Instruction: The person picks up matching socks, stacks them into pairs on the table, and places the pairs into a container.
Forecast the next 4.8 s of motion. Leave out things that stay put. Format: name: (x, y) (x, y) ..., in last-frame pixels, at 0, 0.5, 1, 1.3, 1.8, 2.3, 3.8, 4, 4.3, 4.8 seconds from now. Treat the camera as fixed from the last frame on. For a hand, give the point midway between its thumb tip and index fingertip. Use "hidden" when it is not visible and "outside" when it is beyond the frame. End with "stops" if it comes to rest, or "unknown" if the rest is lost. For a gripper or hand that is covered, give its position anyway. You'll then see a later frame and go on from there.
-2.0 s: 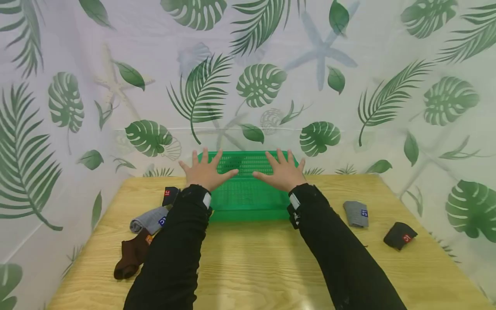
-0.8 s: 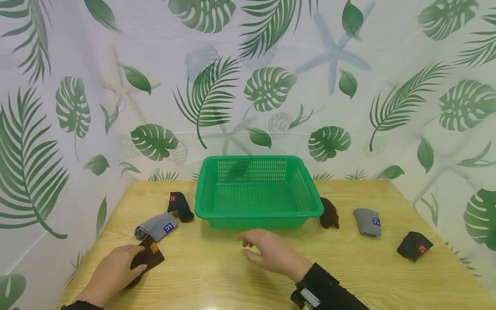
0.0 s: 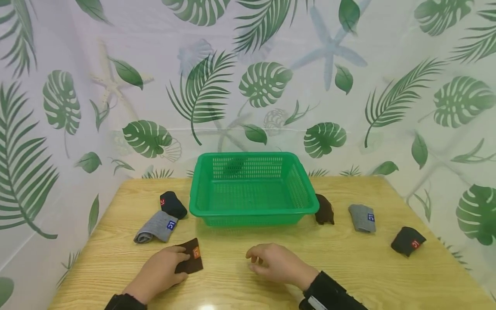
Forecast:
brown sock with orange logo: (187, 257) (252, 250) (257, 253) (258, 253) (249, 256) (252, 257) (252, 258) (249, 257) (245, 252) (247, 252)
left hand: (202, 258) (255, 255) (260, 246) (255, 253) (225, 248) (247, 248) (238, 247) (231, 237) (217, 240) (227, 241)
right hand: (256, 253) (264, 251) (274, 247) (272, 251) (279, 253) (268, 246) (271, 254) (272, 253) stops

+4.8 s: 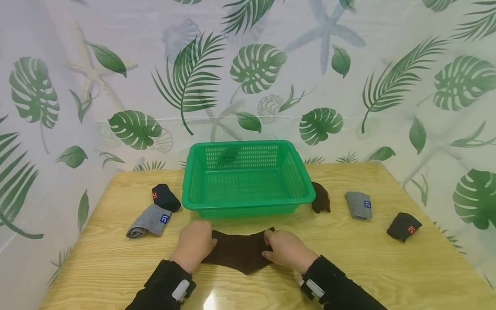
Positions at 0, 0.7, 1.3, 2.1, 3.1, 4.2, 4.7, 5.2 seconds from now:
brown sock with orange logo: (239, 250) (244, 247) (246, 247) (251, 259) stops
brown sock with orange logo: (321, 198) (321, 198) (321, 198) (318, 197) (281, 231) (264, 241) (253, 240) (244, 241)
left hand: (222, 234) (208, 233) (209, 236) (210, 242) (267, 238) (233, 232) (220, 218) (212, 218)
right hand: (272, 244) (281, 242) (284, 237) (325, 203) (300, 207) (300, 213) (293, 213) (283, 222)

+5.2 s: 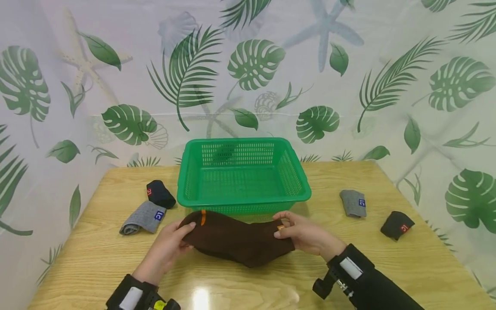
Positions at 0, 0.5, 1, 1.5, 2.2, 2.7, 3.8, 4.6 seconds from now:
left hand: (208, 216) (210, 224) (212, 229) (211, 233) (210, 231) (228, 239) (226, 248) (246, 250)
right hand: (279, 220) (279, 220) (280, 222) (282, 224) (282, 225) (268, 249) (270, 260) (262, 255)

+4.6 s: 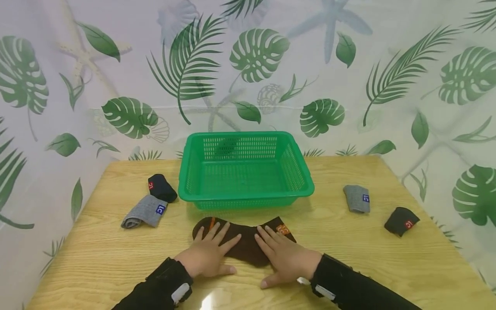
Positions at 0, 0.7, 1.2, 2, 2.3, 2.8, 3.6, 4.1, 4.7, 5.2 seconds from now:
left hand: (248, 245) (218, 217) (210, 224) (244, 240) (251, 263) (245, 244) (212, 220) (212, 222) (210, 221) (208, 216)
right hand: (264, 251) (289, 228) (294, 228) (269, 241) (264, 268) (268, 247) (290, 225) (290, 226) (291, 223) (293, 218)

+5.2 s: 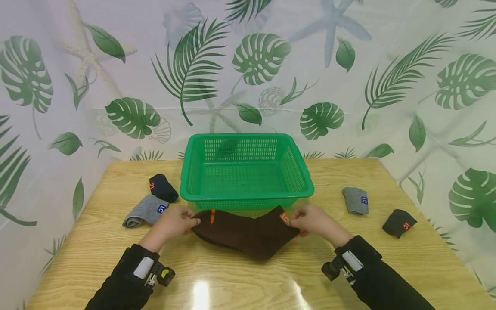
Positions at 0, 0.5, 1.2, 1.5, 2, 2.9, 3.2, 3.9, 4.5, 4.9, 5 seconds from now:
brown sock with orange logo: (240, 245) (241, 239) (242, 230) (241, 225) hidden hidden hidden hidden hidden hidden hidden
brown sock with orange logo: (246, 233) (249, 227) (251, 219) (250, 212) (251, 189) (246, 167) (244, 174) (245, 180) stops
left hand: (209, 216) (210, 209) (208, 199) (207, 193) (212, 174) (219, 158) (220, 163) (225, 171) (227, 173) (230, 183) (230, 185)
right hand: (293, 219) (298, 213) (302, 205) (303, 198) (301, 180) (286, 162) (281, 167) (282, 173) (279, 178) (270, 183) (269, 186)

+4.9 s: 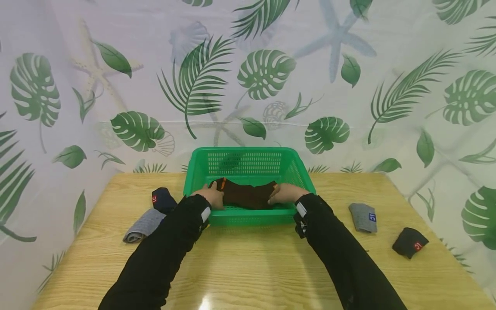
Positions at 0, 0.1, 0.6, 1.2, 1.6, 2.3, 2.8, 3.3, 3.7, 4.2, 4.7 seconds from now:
gray sock with blue logo: (143, 226) (143, 226) (143, 226) (143, 226) (150, 229) (230, 257) (242, 258) (238, 254) (250, 275) (252, 264) (253, 238)
left hand: (234, 196) (233, 198) (236, 192) (176, 206) (165, 221) (237, 243) (252, 250) (253, 242) (251, 247) (256, 260) (247, 246)
right hand: (274, 197) (273, 200) (273, 195) (273, 216) (271, 240) (261, 261) (260, 265) (259, 246) (259, 228) (271, 214) (286, 204)

